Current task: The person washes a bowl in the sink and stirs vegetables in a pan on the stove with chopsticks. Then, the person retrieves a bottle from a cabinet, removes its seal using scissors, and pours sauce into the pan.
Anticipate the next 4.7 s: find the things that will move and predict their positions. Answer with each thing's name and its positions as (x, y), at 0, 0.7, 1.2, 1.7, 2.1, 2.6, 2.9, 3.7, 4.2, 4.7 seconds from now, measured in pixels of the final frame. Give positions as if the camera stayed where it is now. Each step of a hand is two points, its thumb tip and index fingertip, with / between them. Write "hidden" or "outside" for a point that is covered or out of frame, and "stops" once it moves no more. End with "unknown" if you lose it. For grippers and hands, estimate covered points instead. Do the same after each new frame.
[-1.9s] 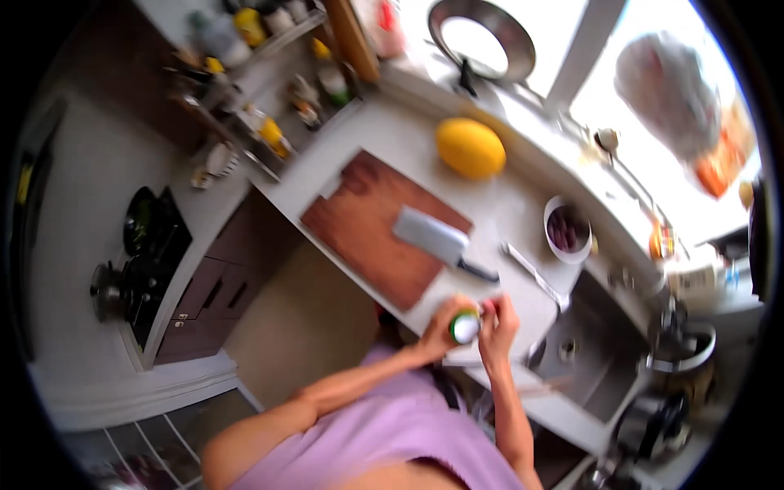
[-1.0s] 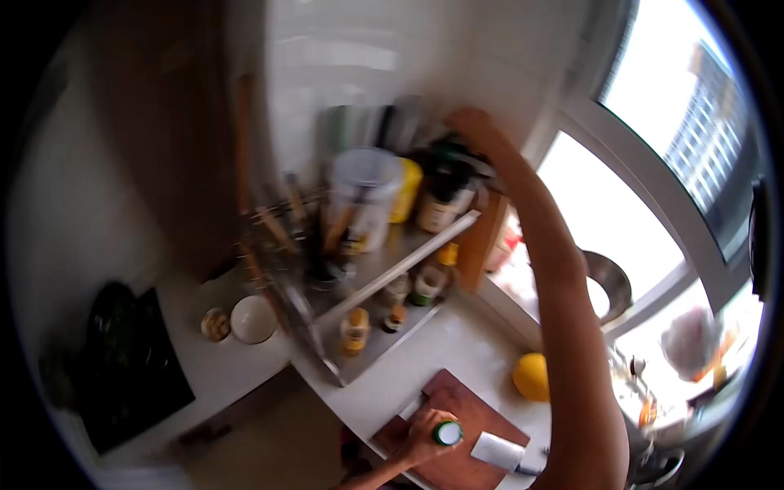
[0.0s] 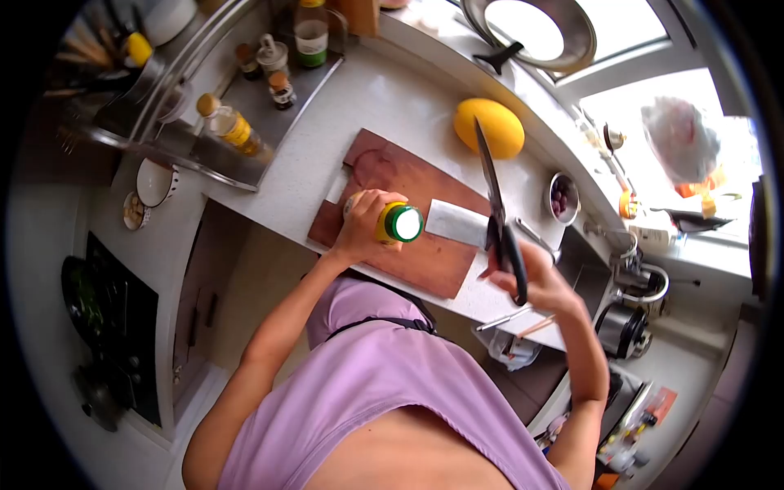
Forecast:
yellow sauce bottle: (390, 220) (385, 226) (378, 234) (382, 237) (381, 237) (383, 240) (370, 232) (364, 229) (403, 283) (410, 306)
black-handled scissors: (500, 220) (448, 285) (453, 293) (422, 207) (455, 208) stops
green plastic seal: (403, 223) (394, 235) (387, 251) (382, 240) (383, 238) (385, 240) (375, 231) (367, 192) (425, 261) (465, 274)
left hand: (401, 236)/(399, 200) (401, 245)/(398, 205) (395, 253)/(397, 220) (395, 255)/(393, 216) (393, 255)/(396, 214) (384, 257)/(394, 210) (380, 254)/(385, 210) (344, 191)/(378, 195) (410, 237)/(434, 274) (458, 306)/(451, 272)
right hand: (491, 279)/(484, 263) (463, 331)/(456, 343) (468, 329)/(484, 345) (426, 229)/(441, 229) (401, 230)/(402, 222) (411, 233)/(403, 215) (394, 220)/(397, 227) (396, 173)/(395, 184) (414, 195)/(417, 206) (391, 224)/(400, 224)

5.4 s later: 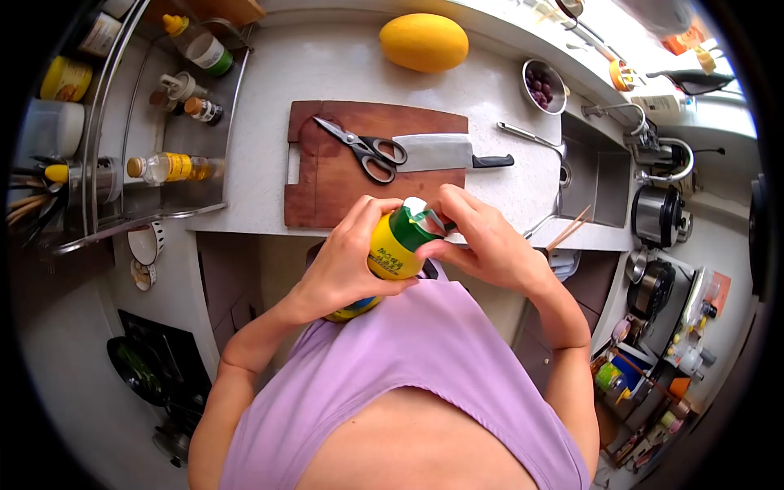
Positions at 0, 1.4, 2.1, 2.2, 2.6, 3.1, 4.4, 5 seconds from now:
yellow sauce bottle: (386, 255) (378, 223) (379, 209) (370, 211) (306, 177) (303, 187) (333, 209) (336, 219)
black-handled scissors: (363, 147) (363, 147) (363, 147) (363, 147) (348, 140) (367, 147) (425, 272) (437, 278)
green plastic seal: (413, 228) (389, 196) (390, 192) (383, 186) (279, 164) (303, 195) (359, 233) (369, 254)
left hand: (413, 280)/(404, 206) (401, 244)/(393, 176) (403, 221)/(386, 165) (398, 226)/(382, 166) (323, 185)/(287, 143) (330, 196)/(290, 164) (379, 226)/(340, 207) (375, 246)/(359, 221)
right hand: (419, 248)/(431, 222) (427, 202)/(429, 184) (414, 226)/(427, 193) (411, 209)/(423, 179) (360, 164)/(366, 142) (379, 171)/(393, 169) (448, 317)/(459, 331) (462, 317)/(485, 331)

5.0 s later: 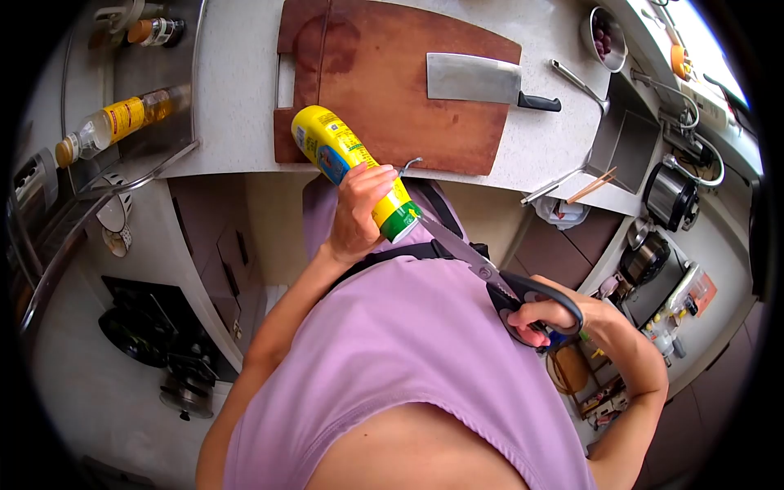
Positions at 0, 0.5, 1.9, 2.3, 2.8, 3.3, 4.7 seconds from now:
yellow sauce bottle: (353, 169) (353, 170) (347, 171) (358, 167) (329, 167) (327, 147) (452, 208)
black-handled scissors: (492, 274) (495, 273) (399, 94) stops
green plastic seal: (399, 220) (396, 227) (378, 200) (405, 191) (359, 181) (358, 177) hidden
left hand: (404, 203)/(390, 180) (393, 203)/(395, 192) (403, 180)/(370, 167) (422, 189)/(387, 167) (385, 179)/(328, 140) (372, 163)/(324, 107) (489, 245)/(498, 166)
right hand: (511, 321)/(531, 338) (519, 313)/(545, 323) (401, 181)/(403, 180) (433, 154)/(430, 165) (367, 159)/(373, 164) (374, 170)/(377, 158) (722, 193)/(730, 135)

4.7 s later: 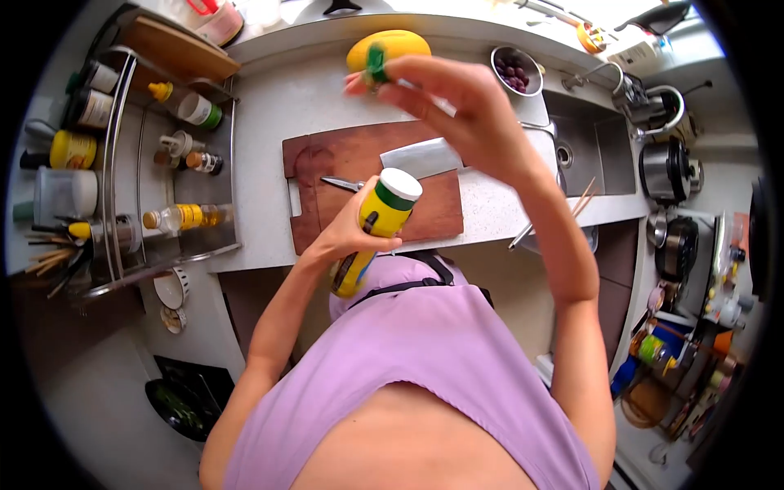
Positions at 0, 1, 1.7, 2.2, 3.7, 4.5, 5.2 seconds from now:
yellow sauce bottle: (372, 229) (397, 230) (361, 259) (357, 277) (336, 250) (332, 253) (332, 255)
black-handled scissors: (344, 185) (344, 185) (344, 185) (344, 185) (429, 272) stops
green plastic seal: (374, 67) (380, 162) (353, 208) (349, 228) (351, 273) (344, 278) (344, 283)
left hand: (402, 245)/(401, 198) (320, 206)/(413, 186) (295, 262)/(410, 213) (299, 281)/(398, 233) (373, 268)/(343, 257) (366, 271)/(337, 262) (364, 275)/(334, 267)
right hand: (386, 98)/(369, 79) (580, 227)/(586, 219) (400, 202)/(401, 177) (394, 219)/(385, 203) (475, 289)/(475, 267) (471, 282)/(470, 266) (465, 273)/(463, 261)

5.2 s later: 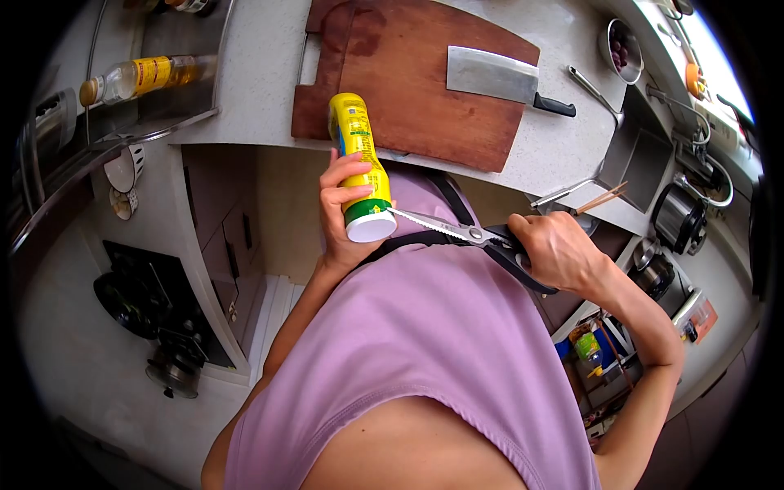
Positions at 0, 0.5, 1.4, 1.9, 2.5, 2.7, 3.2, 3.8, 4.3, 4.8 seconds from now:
yellow sauce bottle: (359, 165) (362, 162) (352, 174) (477, 295) (548, 390) (554, 421) (563, 392) (577, 418) (577, 431) (579, 419)
black-handled scissors: (480, 238) (478, 240) (409, 75) stops
green plastic seal: (368, 211) (371, 203) (356, 177) (523, 243) (628, 356) (639, 376) (655, 368) (658, 395) (707, 398) (670, 280)
left hand: (393, 202)/(364, 189) (397, 198)/(367, 181) (316, 252)/(347, 79) (359, 353)/(518, 90) (657, 453)/(645, 200) unknown
right hand: (521, 250)/(524, 236) (514, 261)/(519, 243) (417, 157)/(430, 122) (575, 267)/(643, 281) (619, 358)/(666, 372) (628, 362)/(666, 365) (638, 373)/(682, 392) (635, 394)/(684, 398) (695, 397)/(705, 387) (663, 290)/(681, 268)

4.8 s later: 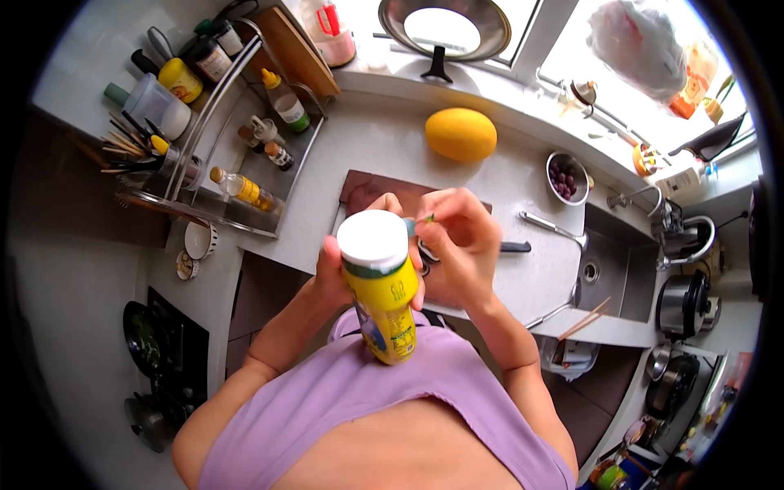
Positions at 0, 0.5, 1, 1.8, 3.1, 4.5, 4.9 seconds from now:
yellow sauce bottle: (382, 289) (431, 323) (409, 287) (424, 289) (501, 323) (348, 226) (347, 230)
green plastic seal: (418, 224) (395, 289) (515, 271) hidden (682, 295) hidden hidden
left hand: (306, 240)/(389, 229) (445, 343)/(464, 324) (420, 295)/(442, 265) (452, 299)/(450, 255) (521, 334)/(527, 311) (359, 217)/(326, 203) (364, 228)/(355, 215)
right hand: (417, 229)/(427, 220) (394, 288)/(396, 284) (559, 257)/(567, 263) (450, 264)/(452, 259) (701, 287)/(705, 281) (402, 297)/(401, 294) (592, 355)/(593, 355)

